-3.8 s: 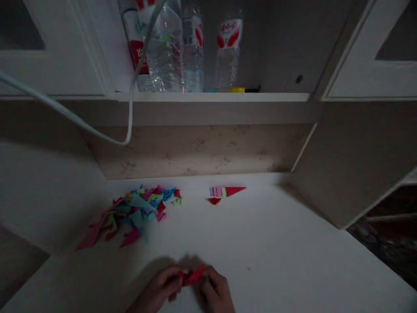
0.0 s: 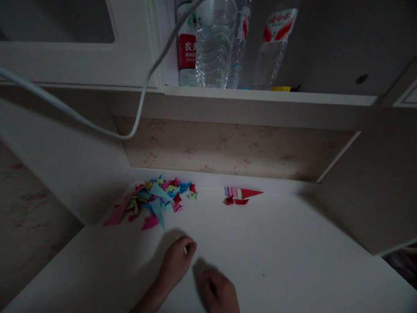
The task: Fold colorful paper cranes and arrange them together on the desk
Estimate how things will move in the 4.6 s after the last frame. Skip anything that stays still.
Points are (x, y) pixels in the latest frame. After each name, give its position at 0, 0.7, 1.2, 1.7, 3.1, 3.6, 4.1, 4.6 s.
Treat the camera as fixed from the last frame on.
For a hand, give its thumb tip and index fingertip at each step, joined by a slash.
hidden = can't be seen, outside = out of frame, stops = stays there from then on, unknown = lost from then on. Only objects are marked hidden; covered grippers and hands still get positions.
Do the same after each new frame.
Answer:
light blue folded paper triangle: (157, 210) (157, 210) (157, 210) (157, 210) (157, 210) (157, 210) (159, 210) (188, 235)
left hand: (196, 242)/(197, 249) (227, 205)/(230, 206) (226, 203)/(229, 205) (212, 235)/(217, 237) (195, 263)/(200, 263) (189, 265)/(195, 266) (188, 267)/(195, 267) (184, 248)/(187, 251)
right hand: (204, 277)/(200, 283) (203, 280)/(199, 281) (203, 278)/(199, 280) (207, 275)/(201, 280) (206, 256)/(200, 264) unknown

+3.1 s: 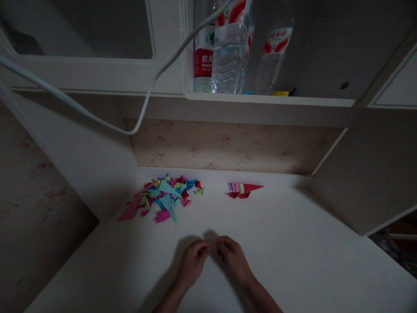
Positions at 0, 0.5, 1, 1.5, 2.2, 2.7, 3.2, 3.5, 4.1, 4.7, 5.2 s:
light blue folded paper triangle: (167, 205) (167, 205) (169, 205) (199, 225) (203, 237) (203, 237) (204, 235) (199, 234) (202, 232) (231, 217) (260, 185)
left hand: (209, 248)/(213, 248) (204, 250)/(209, 250) (202, 252)/(209, 251) (199, 235)/(200, 238) (200, 235)/(199, 247) (201, 236)/(198, 248) (201, 235)/(200, 243) (193, 231)/(194, 245) (193, 231)/(195, 239) (211, 239)/(214, 249) (211, 242)/(213, 252)

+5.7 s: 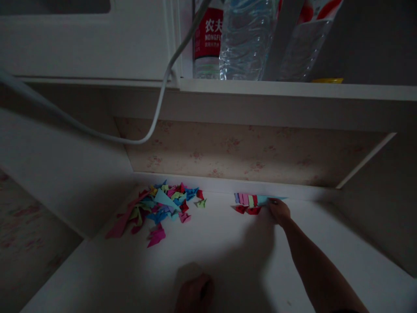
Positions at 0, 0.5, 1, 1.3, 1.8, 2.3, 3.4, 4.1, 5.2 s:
magenta paper crane: (156, 236) (156, 236) (156, 236) (156, 236) (156, 236) (157, 235) (219, 298) (218, 292) (221, 285)
left hand: (212, 281)/(212, 295) (211, 281)/(212, 292) (210, 282)/(213, 296) (211, 284)/(215, 299) (188, 265)/(192, 272) (151, 247)/(151, 243) (210, 299)/(215, 301) (215, 307)/(219, 304) (216, 292)/(220, 292)

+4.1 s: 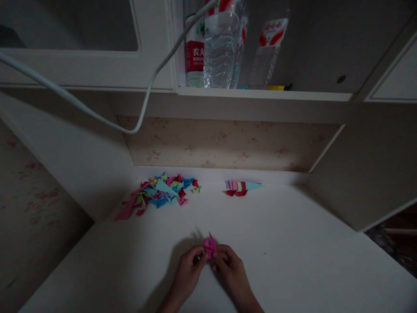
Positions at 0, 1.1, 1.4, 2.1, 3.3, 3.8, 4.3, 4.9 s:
magenta paper crane: (210, 246) (213, 242) (229, 225) (234, 213) (234, 216) stops
light green paper crane: (196, 190) (196, 190) (196, 190) (196, 190) (196, 190) (196, 190) (198, 194) (201, 200)
left hand: (208, 253)/(211, 253) (209, 245)/(212, 247) (224, 227)/(228, 229) (230, 213)/(234, 215) (211, 233)/(213, 239) (183, 247)/(184, 252) stops
right hand: (215, 253)/(213, 253) (228, 256)/(227, 251) (227, 268)/(225, 272) (224, 267)/(222, 273) (223, 270)/(220, 275) (211, 247)/(206, 247) unknown

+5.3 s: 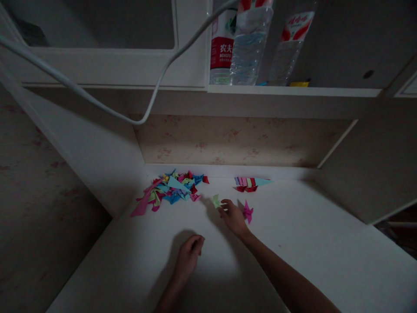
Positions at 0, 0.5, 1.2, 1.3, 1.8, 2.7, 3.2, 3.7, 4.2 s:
light green paper crane: (217, 202) (224, 234) (226, 240) (227, 240) (226, 239) stops
left hand: (203, 238)/(205, 244) (222, 232)/(220, 230) (224, 241)/(223, 248) (223, 241)/(222, 248) (220, 239)/(221, 246) (220, 238)/(221, 243) stops
right hand: (220, 209)/(219, 204) (234, 235)/(228, 230) (238, 235)/(235, 230) (238, 235)/(235, 230) (237, 236)/(236, 231) (234, 237)/(231, 234) (234, 239)/(233, 245) (232, 239)/(232, 247) (232, 240)/(231, 248)

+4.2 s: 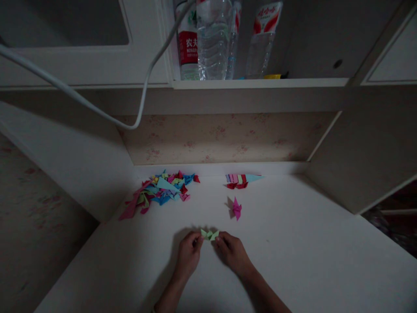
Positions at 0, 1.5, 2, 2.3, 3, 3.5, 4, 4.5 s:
light green paper crane: (210, 235) (211, 237) (212, 240) (237, 201) (234, 189) (231, 191) stops
right hand: (218, 238)/(217, 246) (220, 236)/(221, 248) (221, 234)/(220, 241) (249, 202)/(245, 204) (239, 186)/(237, 189) (236, 188)/(236, 191) (236, 190)/(235, 193) (249, 184)/(245, 183)

